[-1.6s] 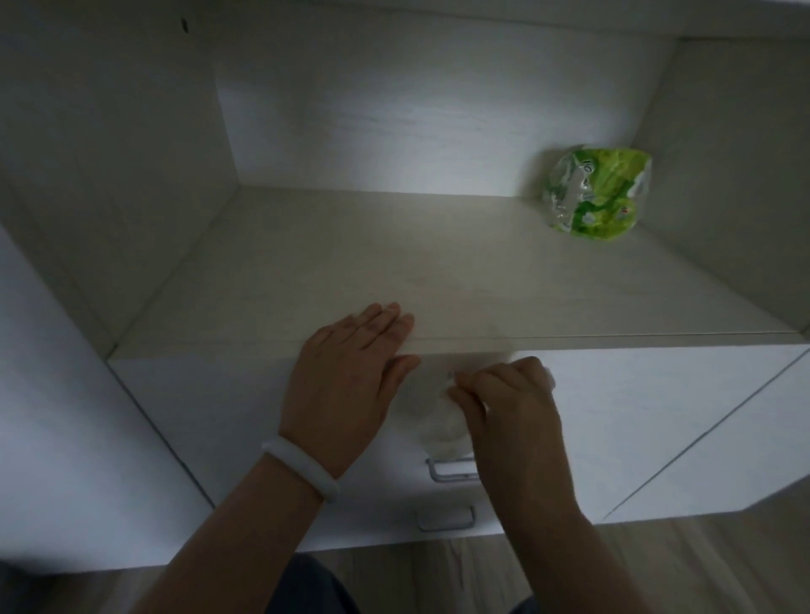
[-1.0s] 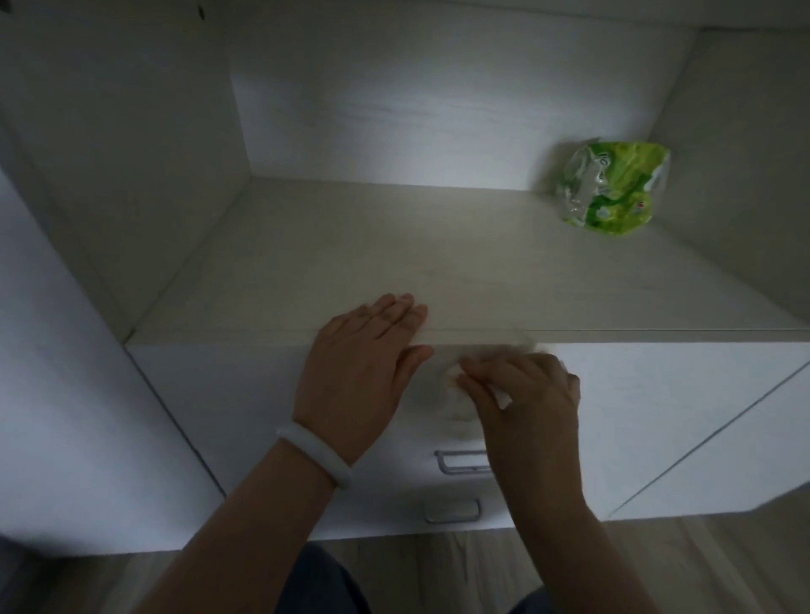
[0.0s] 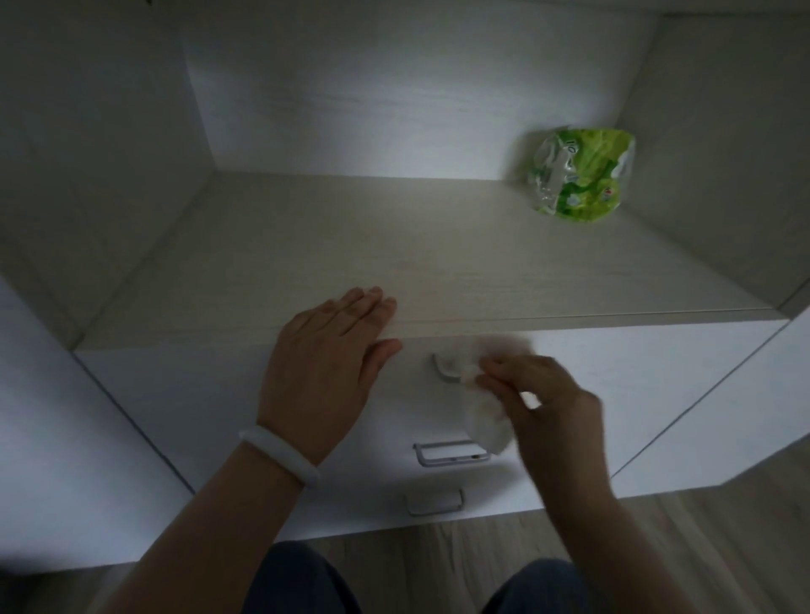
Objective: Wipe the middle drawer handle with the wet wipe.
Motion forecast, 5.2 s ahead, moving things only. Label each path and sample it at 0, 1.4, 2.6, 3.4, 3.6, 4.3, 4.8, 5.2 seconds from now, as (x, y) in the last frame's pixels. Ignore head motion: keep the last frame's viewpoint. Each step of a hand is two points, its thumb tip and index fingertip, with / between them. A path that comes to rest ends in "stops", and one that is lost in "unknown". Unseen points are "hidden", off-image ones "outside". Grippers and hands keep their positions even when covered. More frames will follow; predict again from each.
white wet wipe: (485, 408) (446, 380) (464, 410) (453, 401) (442, 393) (451, 407) (439, 399) (455, 397)
right hand: (486, 385)/(484, 363) (462, 370)/(451, 361) (487, 380)/(486, 374) (453, 383)/(456, 383) (437, 375)/(447, 353) (463, 380)/(463, 380) (460, 374)/(459, 357) (451, 384)/(453, 379)

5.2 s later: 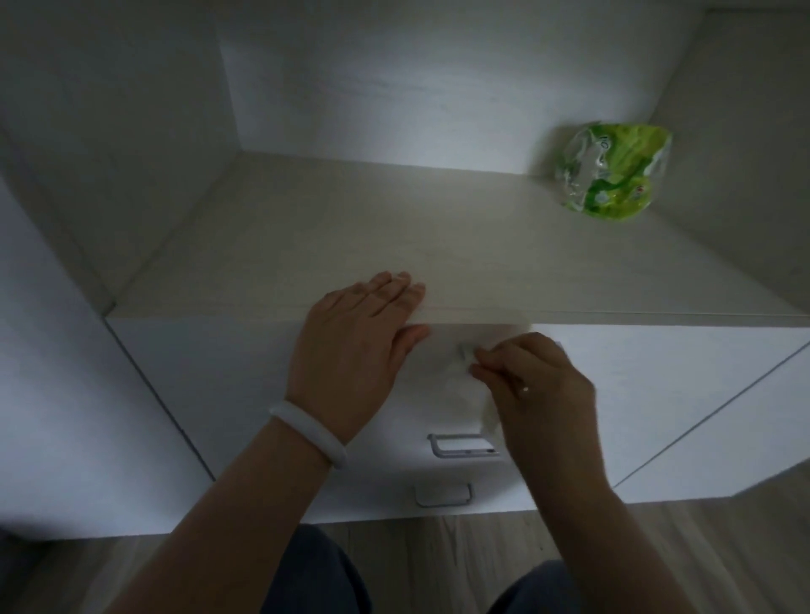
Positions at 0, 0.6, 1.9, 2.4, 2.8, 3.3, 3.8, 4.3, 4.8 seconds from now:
white wet wipe: (481, 386) (549, 394) (564, 367) (519, 379) (493, 365) (525, 417) (485, 448) (482, 436) (451, 433)
right hand: (477, 374)/(479, 368) (549, 377)/(543, 359) (591, 370)/(580, 342) (538, 375)/(528, 352) (504, 379)/(499, 352) (537, 428)/(536, 406) (492, 458)/(488, 437) (476, 459)/(475, 446) (445, 462)/(444, 452)

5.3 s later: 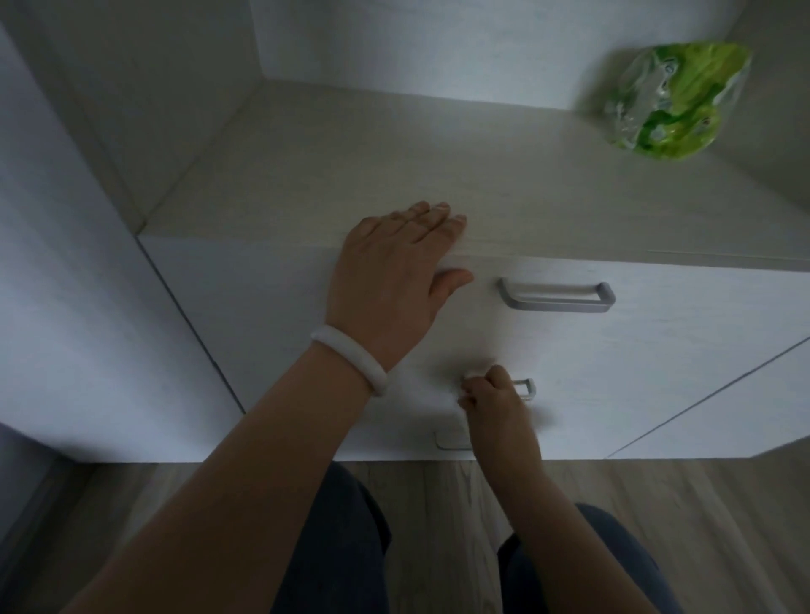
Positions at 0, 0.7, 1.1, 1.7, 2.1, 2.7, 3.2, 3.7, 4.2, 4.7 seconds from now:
white wet wipe: (470, 379) (458, 404) (492, 390) (545, 413) (514, 404) (481, 407) (431, 391) (475, 398) (544, 399) (520, 398)
right hand: (464, 403)/(465, 397) (466, 387)/(471, 385) (503, 412)/(503, 411) (558, 400)/(560, 407) (529, 402)/(525, 399) (508, 391)/(503, 398) (446, 381)/(455, 376) (490, 389)/(491, 389) (560, 387)/(562, 390) (530, 388)/(537, 394)

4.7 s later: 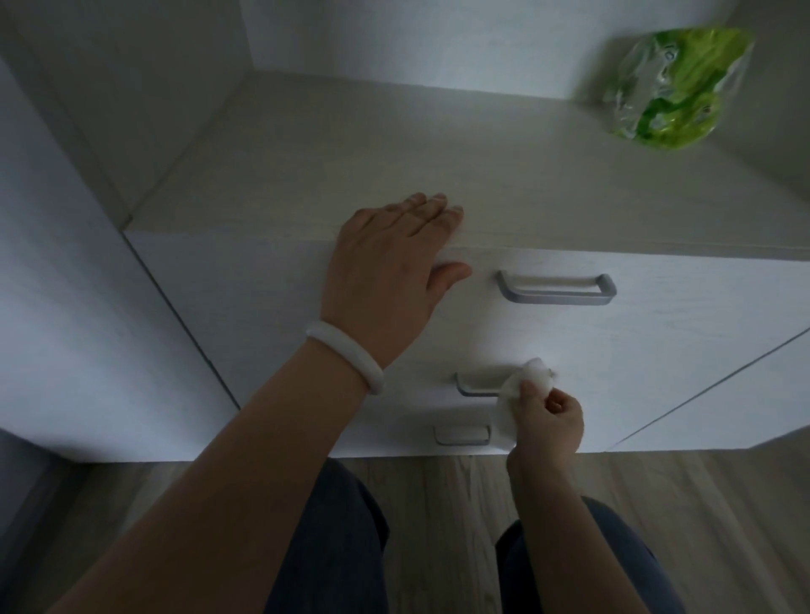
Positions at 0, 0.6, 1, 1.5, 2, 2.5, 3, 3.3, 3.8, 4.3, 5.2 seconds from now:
white wet wipe: (519, 392) (462, 404) (453, 403) (532, 403) (518, 408) (473, 402) (496, 397) (475, 394) (452, 412) (471, 401) (504, 405)
right hand: (529, 382)/(536, 388) (472, 383)/(474, 385) (462, 383)/(464, 382) (535, 385)/(531, 387) (528, 376)/(537, 381) (491, 386)/(498, 395) (507, 383)/(514, 394) (489, 392)/(491, 399) (452, 385)/(463, 388) (479, 398)/(490, 404) (528, 394)/(524, 396)

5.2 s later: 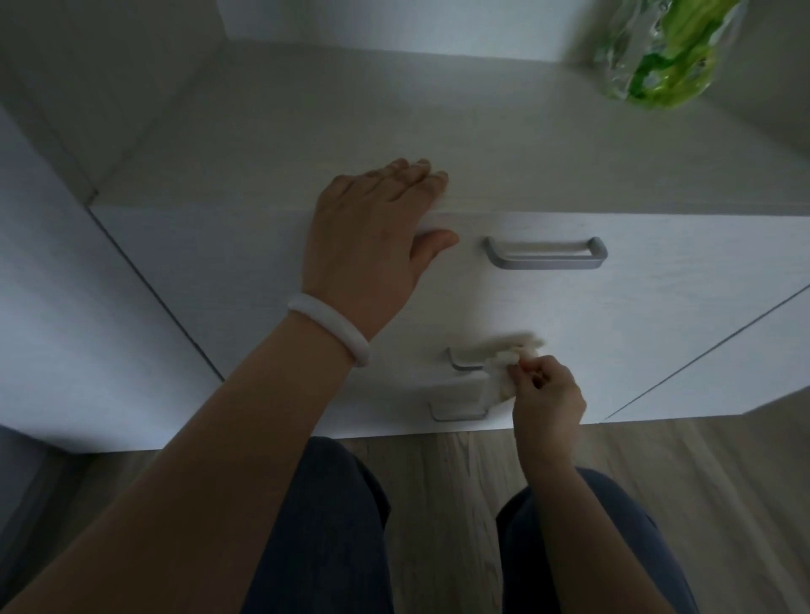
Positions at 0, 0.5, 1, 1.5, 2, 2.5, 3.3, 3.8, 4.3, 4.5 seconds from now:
white wet wipe: (497, 377) (468, 386) (498, 414) (478, 424) (473, 422) (465, 417) (455, 421) (429, 437) (413, 427) (417, 426)
right hand: (520, 365)/(516, 368) (481, 366)/(477, 357) (516, 393)/(506, 387) (484, 408)/(482, 402) (485, 409)/(479, 407) (476, 417)/(485, 406) (477, 423)/(473, 413) (438, 428)/(436, 418) (431, 415)/(432, 416) (431, 411)/(433, 422)

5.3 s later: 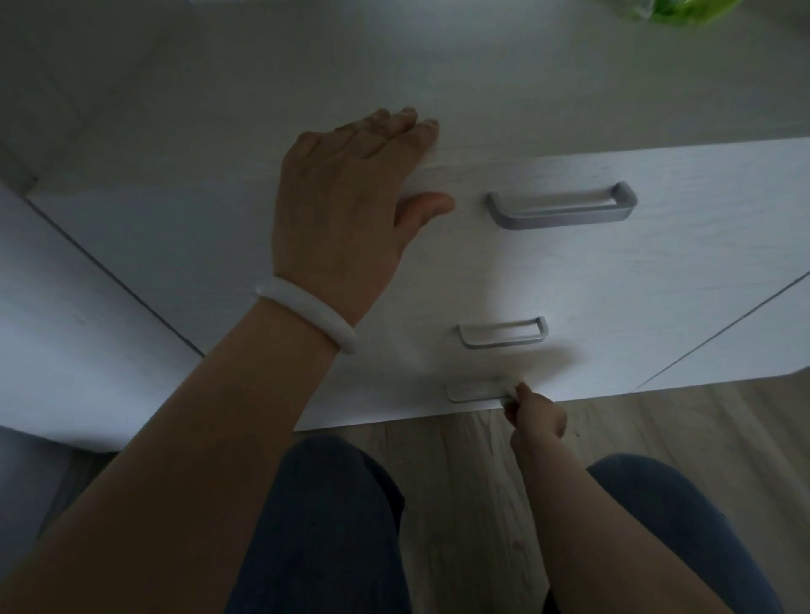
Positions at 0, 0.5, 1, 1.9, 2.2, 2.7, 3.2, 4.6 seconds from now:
white wet wipe: (506, 392) (485, 400) (479, 399) (463, 396) (490, 396) (495, 397) (475, 409) (448, 410)
right hand: (518, 388)/(511, 396) (495, 388)/(488, 396) (490, 392)/(486, 405) (462, 402)/(459, 393) (502, 406)/(498, 413) (503, 389)/(513, 389) (493, 391)/(494, 388) (461, 399)/(455, 392)

